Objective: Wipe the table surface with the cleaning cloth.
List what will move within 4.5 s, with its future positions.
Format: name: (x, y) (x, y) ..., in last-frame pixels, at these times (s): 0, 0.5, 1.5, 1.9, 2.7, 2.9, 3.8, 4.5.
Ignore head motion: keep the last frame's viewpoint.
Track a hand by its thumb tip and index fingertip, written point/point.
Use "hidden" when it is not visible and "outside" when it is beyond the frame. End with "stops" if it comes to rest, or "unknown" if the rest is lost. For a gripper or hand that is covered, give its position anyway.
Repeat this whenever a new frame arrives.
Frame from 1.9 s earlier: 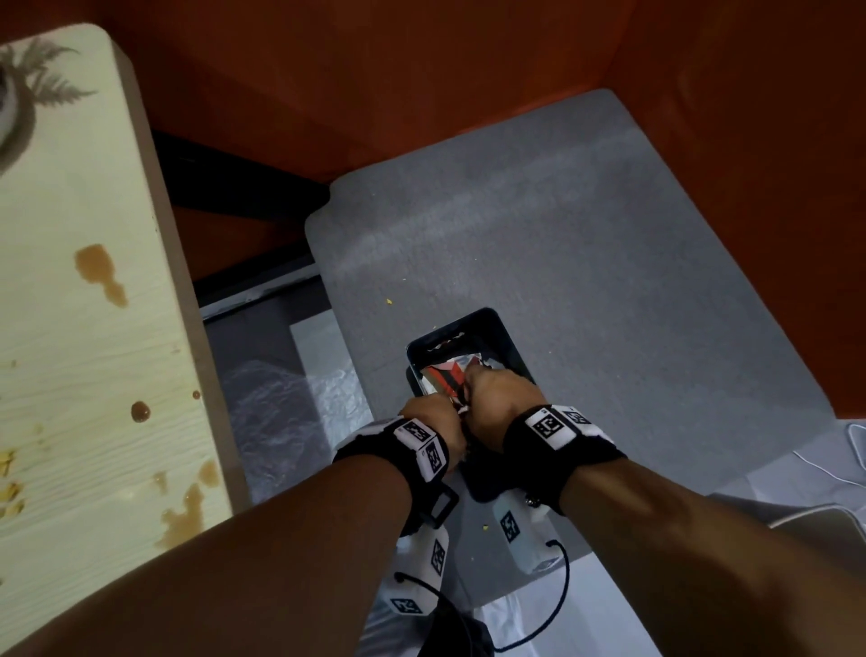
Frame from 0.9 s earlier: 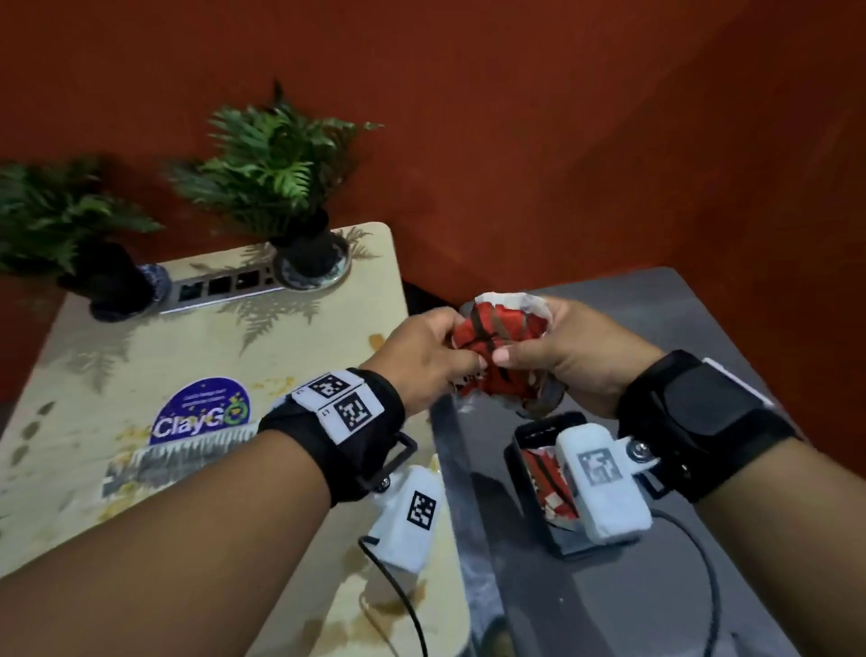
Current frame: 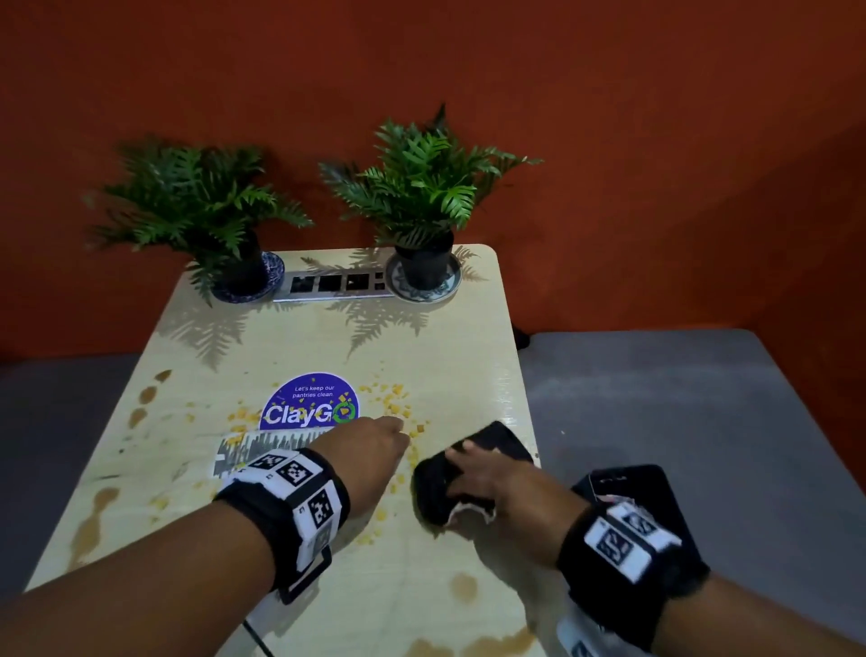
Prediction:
black and red patterned cleaning cloth: (467, 471) (434, 339) (396, 330) (349, 454) (369, 362) (353, 405) (298, 358) (251, 497)
left hand: (374, 461)/(396, 456) (338, 440)/(339, 447) (303, 453)/(312, 459) (293, 469)/(297, 450) (327, 361)/(375, 345) (331, 436)/(369, 395) (261, 370)/(293, 332) (222, 504)/(253, 490)
right hand: (452, 520)/(439, 490) (446, 322)/(431, 331) (405, 325)/(394, 331) (322, 496)/(315, 471) (437, 428)/(430, 411) (432, 433)/(435, 414) (368, 456)/(351, 406) (360, 460)/(351, 405)

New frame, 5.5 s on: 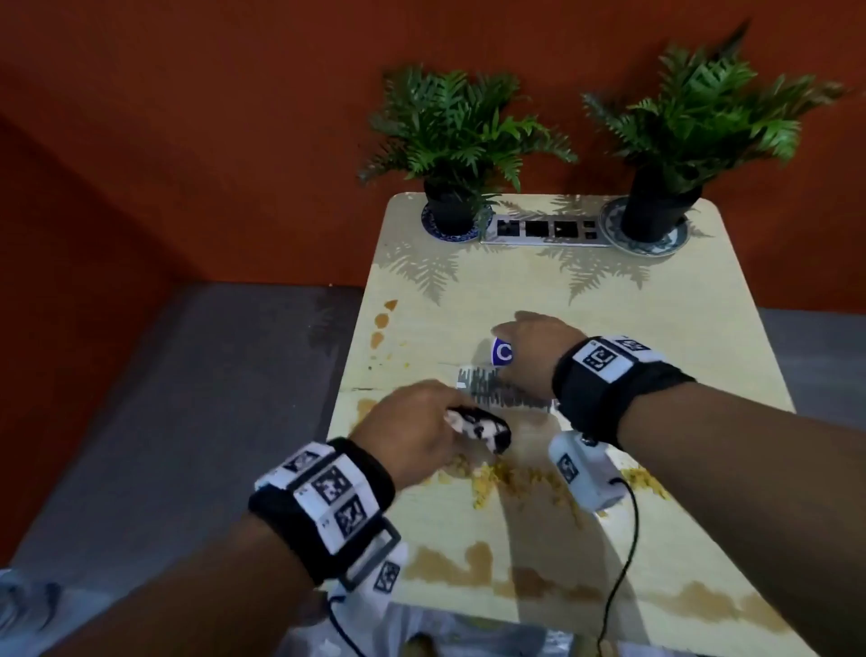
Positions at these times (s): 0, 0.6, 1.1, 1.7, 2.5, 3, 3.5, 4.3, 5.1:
black and red patterned cleaning cloth: (478, 428) (424, 380) (406, 313) (388, 410) (421, 390) (431, 489) (484, 354) (551, 554) (617, 542)
left hand: (441, 424)/(474, 405) (428, 412)/(439, 389) (379, 308)/(396, 316) (378, 449)/(401, 404) (389, 389)/(419, 355) (427, 532)/(454, 476) (448, 365)/(471, 340) (516, 561)/(555, 545) (591, 569)/(615, 530)
right hand: (504, 369)/(498, 334) (472, 392)/(454, 367) (469, 392)/(450, 362) (461, 393)/(449, 356) (460, 415)/(448, 393) (490, 419)/(455, 394) (555, 403)/(521, 395) (603, 435)/(545, 418) (681, 459)/(607, 423)

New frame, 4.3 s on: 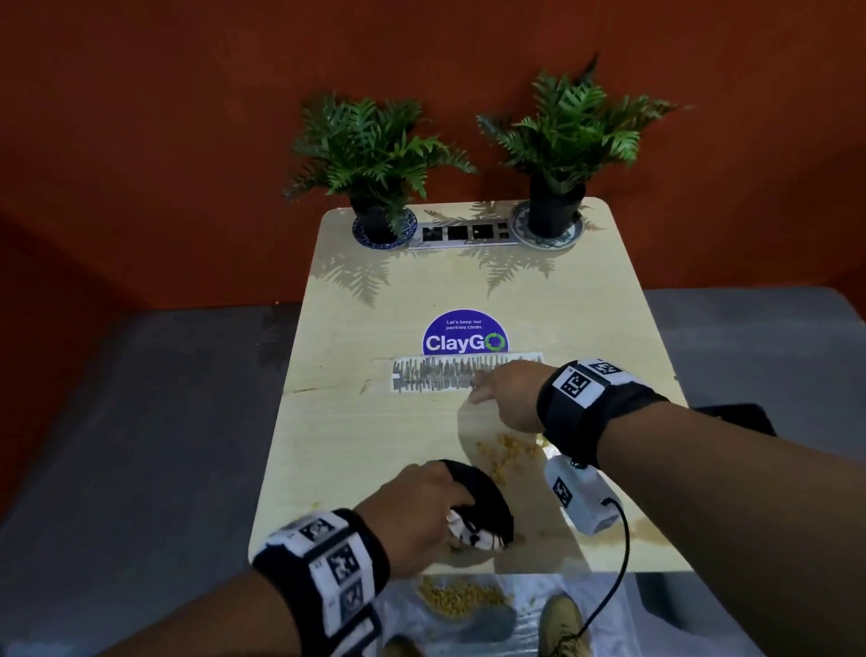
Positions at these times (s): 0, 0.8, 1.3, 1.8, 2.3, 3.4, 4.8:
black and red patterned cleaning cloth: (475, 505) (533, 490) (566, 355) (600, 463) (604, 409) (658, 378) (652, 511)
left hand: (444, 515)/(480, 498) (512, 514)/(533, 481) (540, 351)/(557, 339) (602, 502)/(601, 466) (612, 416)/(609, 386) (581, 454)/(617, 429) (584, 482)/(608, 468)
right hand: (514, 400)/(469, 394) (578, 412)/(521, 392) (606, 372)/(575, 371) (622, 413)/(582, 392) (596, 438)/(580, 418) (683, 379)/(646, 367) (683, 554)/(657, 481)

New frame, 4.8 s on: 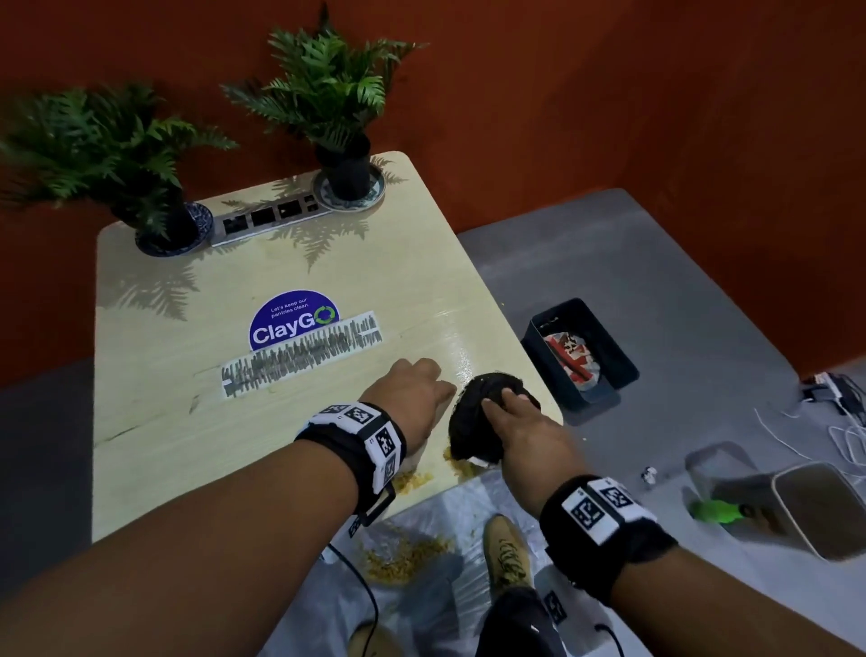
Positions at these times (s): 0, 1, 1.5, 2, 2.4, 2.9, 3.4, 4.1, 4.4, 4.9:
black and red patterned cleaning cloth: (487, 416) (399, 409) (353, 524) (332, 447) (292, 526) (250, 581) (208, 564) (161, 526) (148, 578) outside
left hand: (425, 415)/(447, 395) (337, 447)/(362, 426) (334, 459)/(354, 444) (274, 477)/(307, 451) (244, 503)/(287, 470) (194, 523)/(227, 510) (158, 526)/(208, 481) (137, 524)/(171, 462) (121, 517)/(162, 460) (116, 523)/(149, 465)
right hand: (516, 441)/(486, 389) (423, 432)/(406, 408) (381, 536)/(356, 501) (360, 458)/(329, 449) (311, 529)/(295, 509) (292, 569)/(242, 571) (228, 562)/(210, 535) (205, 520)/(158, 526) (178, 617)/(137, 586) (177, 655)/outside

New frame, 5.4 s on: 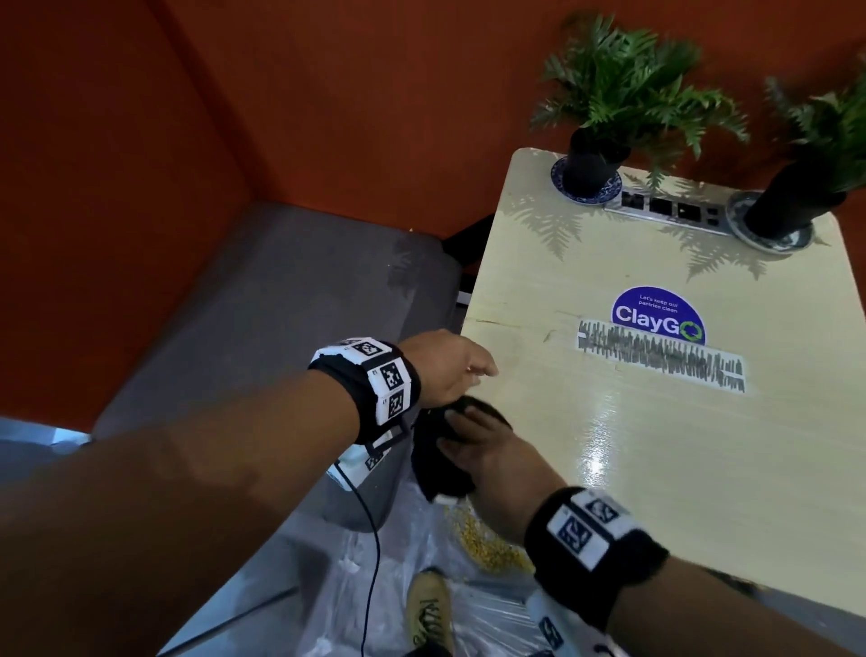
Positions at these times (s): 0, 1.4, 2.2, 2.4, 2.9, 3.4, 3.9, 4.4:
black and red patterned cleaning cloth: (452, 448) (453, 438) (552, 512) (592, 530) (712, 580) outside outside outside
left hand: (478, 374)/(494, 369) (450, 476)/(452, 419) (582, 556)/(549, 488) (618, 574)/(590, 502) (727, 636)/(714, 566) outside outside (831, 546)/(841, 535)
right hand: (477, 495)/(449, 462) (552, 438)/(509, 398) (677, 493)/(609, 472) (702, 514)/(642, 497) (784, 564)/(741, 552) outside outside outside

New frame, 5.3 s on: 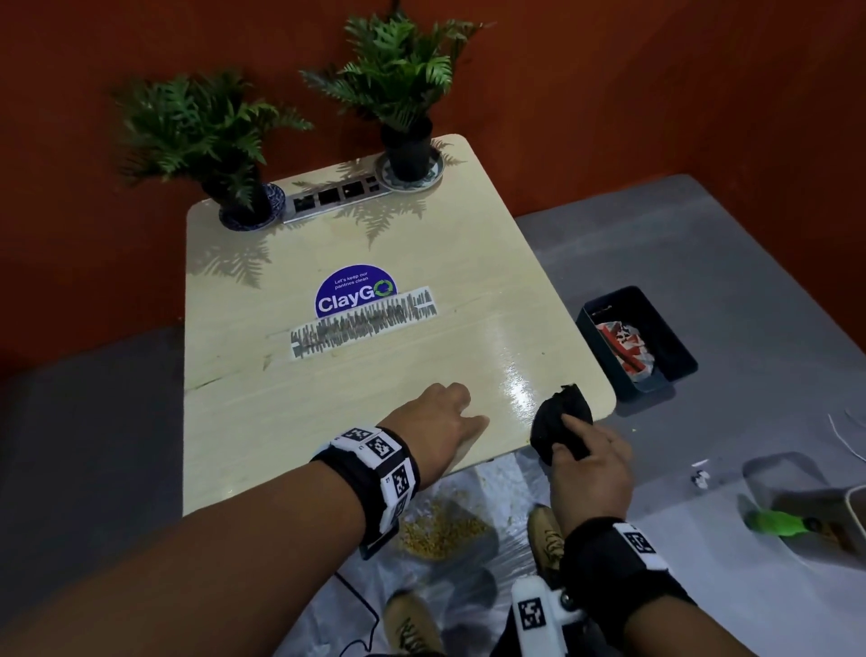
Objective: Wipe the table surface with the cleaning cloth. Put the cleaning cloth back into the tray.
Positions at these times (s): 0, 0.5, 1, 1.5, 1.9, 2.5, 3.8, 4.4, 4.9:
black and red patterned cleaning cloth: (559, 424) (491, 454) (361, 500) (349, 542) (352, 484) (408, 547) (727, 230) (682, 289) (640, 320)
left hand: (461, 437)/(479, 418) (419, 452)/(456, 433) (351, 481)/(377, 456) (338, 477)/(365, 457) (350, 472)/(363, 449) (382, 448)/(395, 440) (698, 269)/(679, 240) (672, 325)/(655, 312) (629, 360)/(620, 355)
right hand: (563, 444)/(563, 418) (495, 471)/(491, 449) (364, 533)/(351, 506) (369, 559)/(351, 560) (374, 497)/(354, 479) (440, 531)/(421, 540) (760, 235)/(738, 217) (705, 294)/(688, 281) (661, 325)/(647, 313)

